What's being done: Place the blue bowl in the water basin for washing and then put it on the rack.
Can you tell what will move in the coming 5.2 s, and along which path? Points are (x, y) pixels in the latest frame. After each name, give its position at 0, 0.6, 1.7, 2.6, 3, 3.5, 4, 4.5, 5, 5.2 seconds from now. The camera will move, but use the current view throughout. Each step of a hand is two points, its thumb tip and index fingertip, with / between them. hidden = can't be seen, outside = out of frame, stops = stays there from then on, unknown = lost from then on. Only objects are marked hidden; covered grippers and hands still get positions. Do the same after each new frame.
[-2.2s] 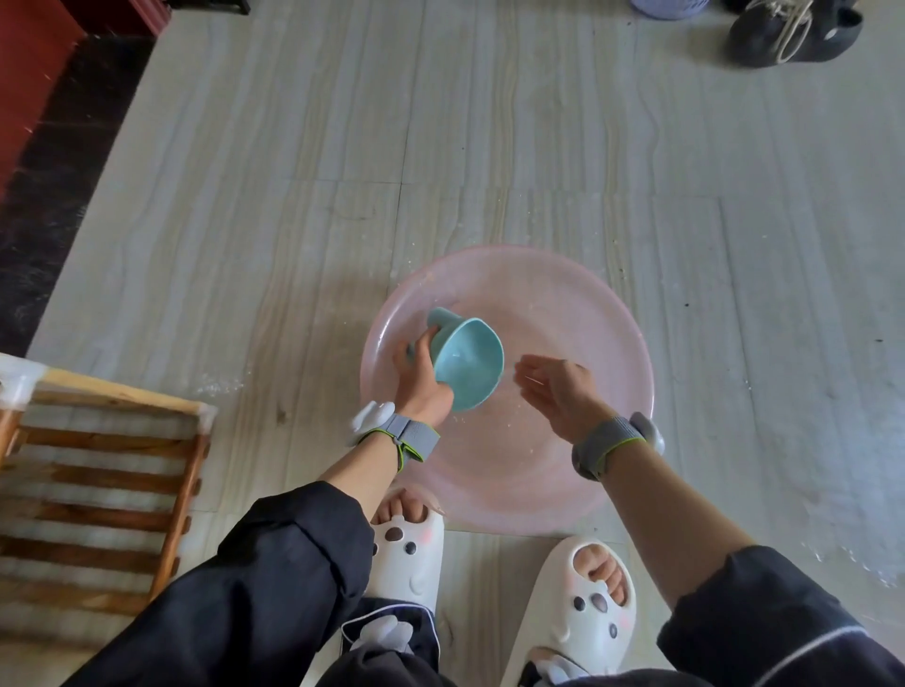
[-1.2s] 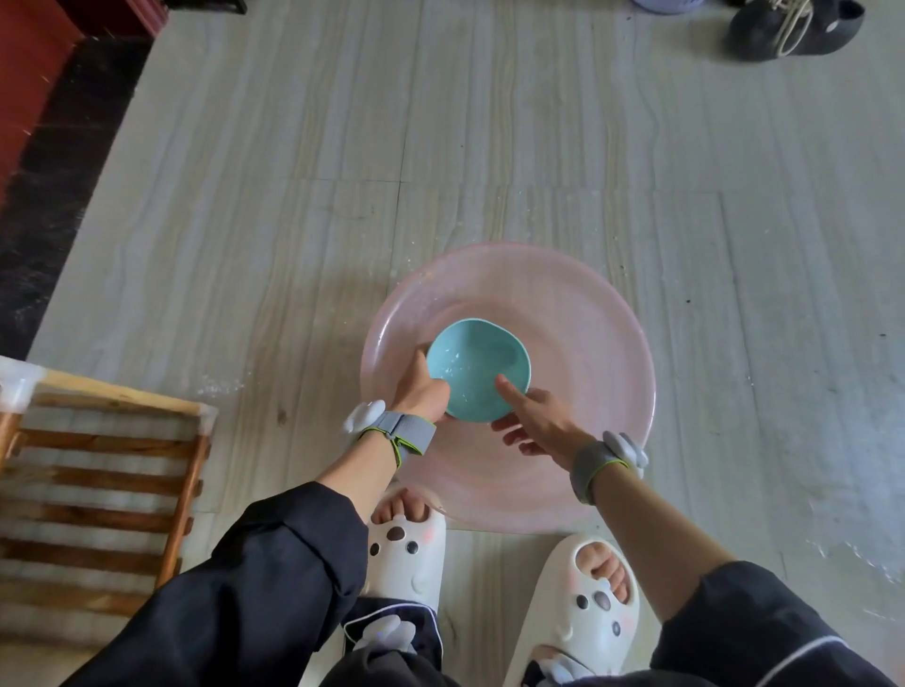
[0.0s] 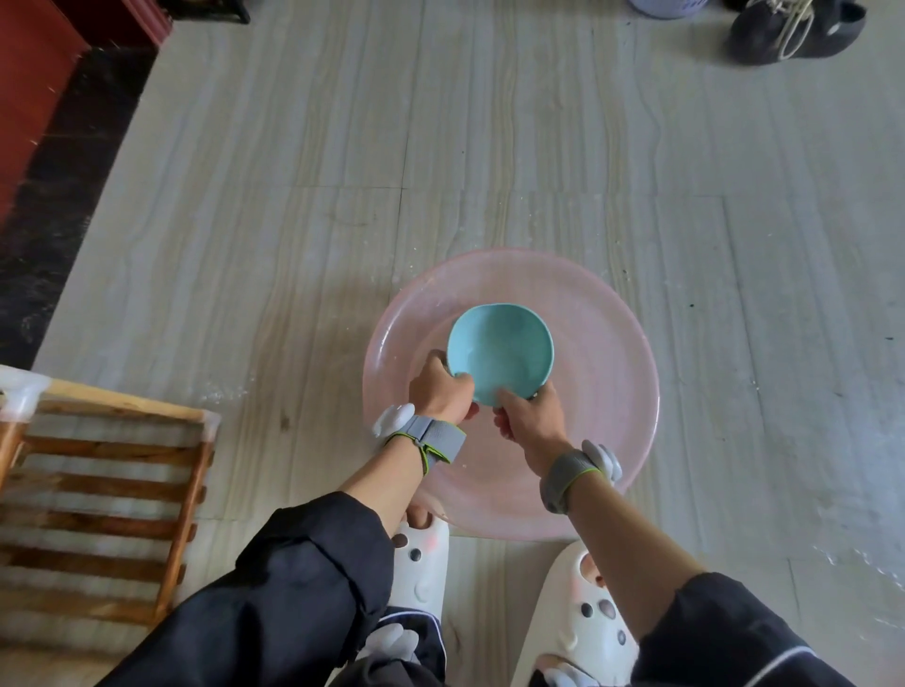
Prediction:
light blue footed bowl: (499, 354) (487, 364) (496, 374) (506, 390) (501, 440) (487, 349) (493, 365) (493, 348) (488, 384) (488, 359)
left hand: (455, 379)/(459, 367) (442, 378)/(442, 362) (453, 393)/(462, 375) (481, 352)/(482, 388) (468, 400)/(472, 438) (464, 362)/(461, 368) (459, 386)/(456, 347) (466, 391)/(450, 367) (447, 375)/(457, 353) (441, 365)/(469, 324)
right hand: (502, 397)/(511, 388) (505, 404)/(500, 405) (513, 391)/(520, 398) (540, 353)/(540, 377) (528, 388)/(530, 434) (513, 367)/(526, 343) (522, 402)/(516, 395) (512, 397)/(511, 381) (530, 389)/(526, 376) (519, 366)/(531, 369)

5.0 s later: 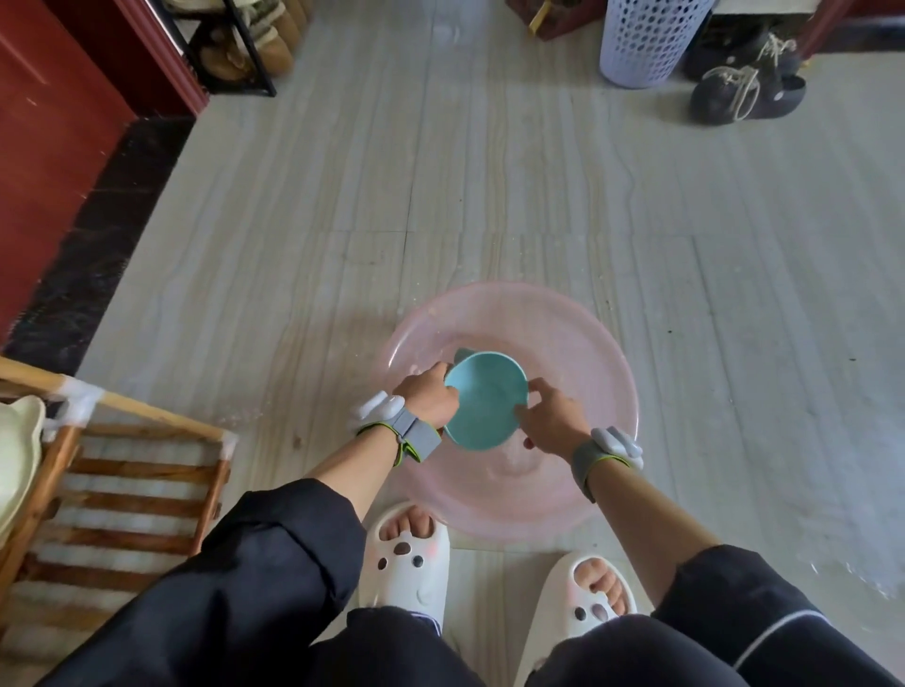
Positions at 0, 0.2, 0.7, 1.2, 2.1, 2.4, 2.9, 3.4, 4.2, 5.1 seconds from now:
light blue footed bowl: (484, 399) (482, 377) (497, 335) (473, 361) (563, 385) (550, 386) (587, 404) (526, 415) (322, 427) (83, 550)
left hand: (446, 390)/(455, 372) (441, 380)/(466, 344) (430, 342)/(423, 314) (397, 347)/(403, 320) (385, 448)/(385, 439) (392, 450)/(386, 441) (386, 445)/(388, 424) (408, 447)/(409, 424) (281, 379)/(293, 370) outside
right hand: (521, 403)/(518, 393) (510, 381)/(522, 385) (544, 366)/(536, 356) (519, 373)/(516, 358) (594, 390)/(602, 412) (579, 390)/(598, 407) (616, 409)/(621, 373) (555, 397)/(583, 410) (375, 334)/(381, 390) (139, 502)/(205, 485)

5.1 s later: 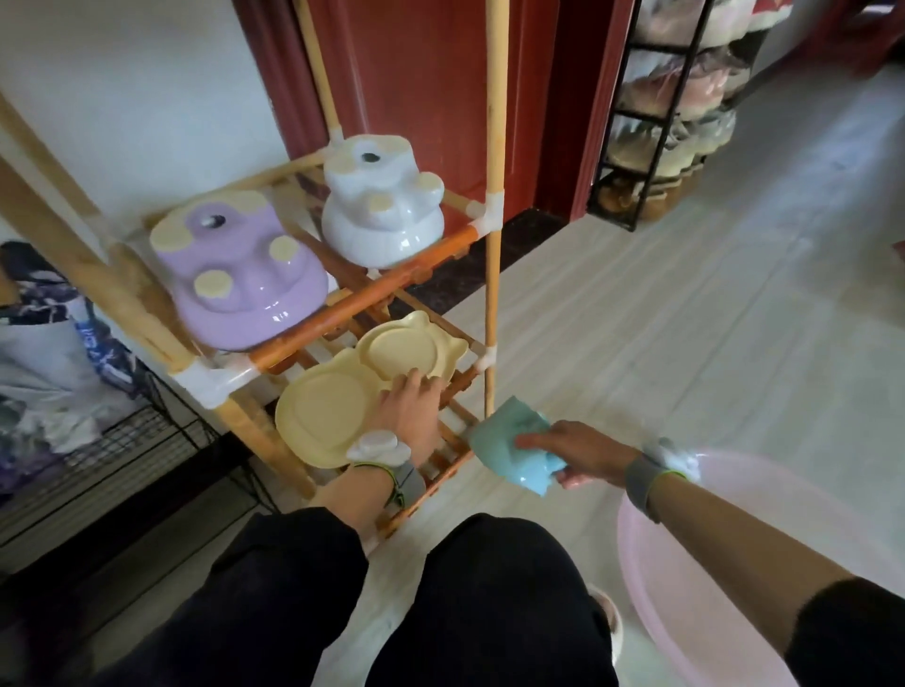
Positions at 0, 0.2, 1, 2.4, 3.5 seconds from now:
light blue footed bowl: (513, 445) (468, 452) (430, 437) hidden (464, 445)
left hand: (427, 413)/(437, 391) (418, 421)/(423, 406) (417, 414)/(428, 403) (589, 392)/(591, 386) (630, 547)/(657, 489)
right hand: (516, 439)/(536, 457) (464, 456)/(497, 439) (420, 463)/(437, 425) (688, 425)/(685, 421) outside/(872, 671)

